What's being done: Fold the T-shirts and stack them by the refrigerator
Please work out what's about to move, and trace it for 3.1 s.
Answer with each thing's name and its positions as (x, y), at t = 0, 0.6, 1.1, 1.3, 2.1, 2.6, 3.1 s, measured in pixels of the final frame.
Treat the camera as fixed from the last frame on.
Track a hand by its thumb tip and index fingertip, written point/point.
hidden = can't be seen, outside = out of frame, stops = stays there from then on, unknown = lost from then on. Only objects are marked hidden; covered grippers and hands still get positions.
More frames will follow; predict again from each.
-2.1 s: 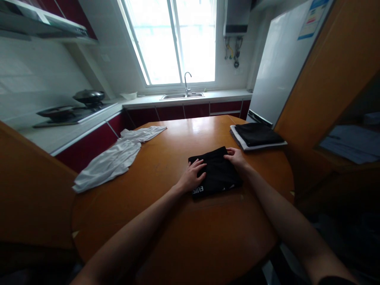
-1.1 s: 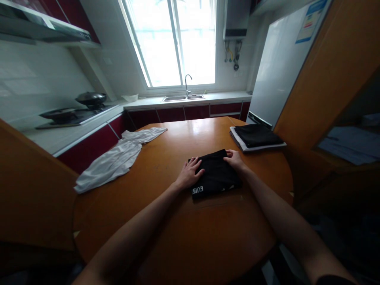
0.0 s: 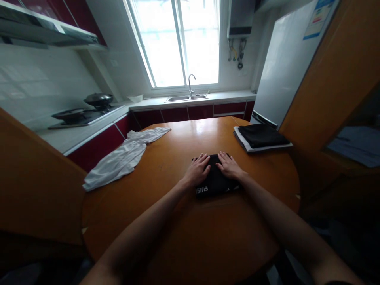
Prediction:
left hand: (211, 168)/(212, 159) (217, 176)/(217, 164) (218, 178)/(218, 166) (226, 188)/(227, 173) (209, 168)/(209, 159) (212, 170)/(212, 159) (220, 176)/(220, 164)
right hand: (216, 163)/(216, 155) (223, 164)/(221, 154) (232, 160)/(231, 153) (228, 164)/(226, 155) (217, 160)/(216, 152) (218, 161)/(218, 153) (231, 161)/(233, 163)

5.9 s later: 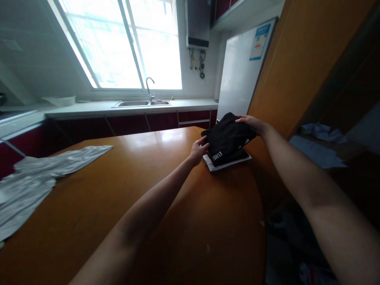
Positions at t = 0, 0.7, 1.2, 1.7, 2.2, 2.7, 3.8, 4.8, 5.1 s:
black folded T-shirt with white lettering: (228, 138) (227, 146) (225, 149) stops
white T-shirt: (33, 178) (33, 178) (33, 178) (33, 178) (33, 178) (33, 178) (33, 178) outside (38, 226)
left hand: (211, 143)/(207, 136) (212, 147)/(208, 139) (209, 147)/(207, 140) (224, 149)/(217, 141) (234, 159)/(229, 150) (180, 171)/(178, 162) (140, 212)/(140, 198) (120, 208)/(125, 198) (82, 209)/(92, 199)
right hand: (236, 122)/(232, 119) (233, 133)/(230, 130) (232, 141)/(232, 138) (220, 138)/(223, 136) (231, 145)/(231, 141) (206, 150)/(202, 142) (149, 204)/(153, 192) (150, 203)/(153, 192) (150, 202)/(150, 190)

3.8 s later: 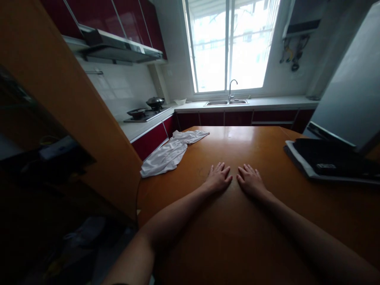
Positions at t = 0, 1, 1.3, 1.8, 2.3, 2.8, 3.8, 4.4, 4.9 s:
white T-shirt: (170, 151) (193, 156) (200, 157) (204, 158) (216, 160) (223, 163) (202, 185) (222, 192) (225, 195)
left hand: (233, 177)/(231, 169) (222, 169)/(224, 164) (202, 160)/(205, 157) (212, 163)/(215, 161) (201, 161)/(200, 160) (208, 159)/(210, 158) (200, 165)/(204, 160) (211, 169)/(213, 164) (231, 150)/(228, 146)
right hand: (238, 175)/(239, 168) (238, 175)/(239, 169) (239, 174)/(238, 166) (231, 180)/(231, 180) (261, 163)/(260, 170) (260, 166)/(259, 167) (217, 175)/(212, 170) (270, 186)/(280, 193) (251, 173)/(255, 177)

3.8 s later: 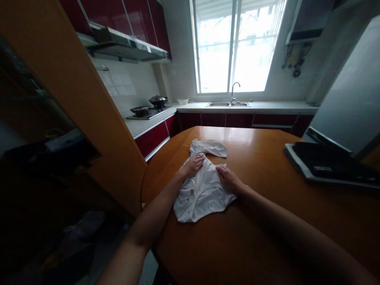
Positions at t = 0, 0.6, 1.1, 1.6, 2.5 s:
white T-shirt: (204, 182) (225, 190) (230, 189) (234, 178) (229, 184)
left hand: (203, 163)/(206, 159) (213, 167)/(215, 162) (232, 149)/(229, 146) unknown
right hand: (219, 172)/(214, 168) (270, 185)/(278, 192) (252, 172)/(255, 176) (251, 168)/(250, 172) (281, 188)/(276, 187)

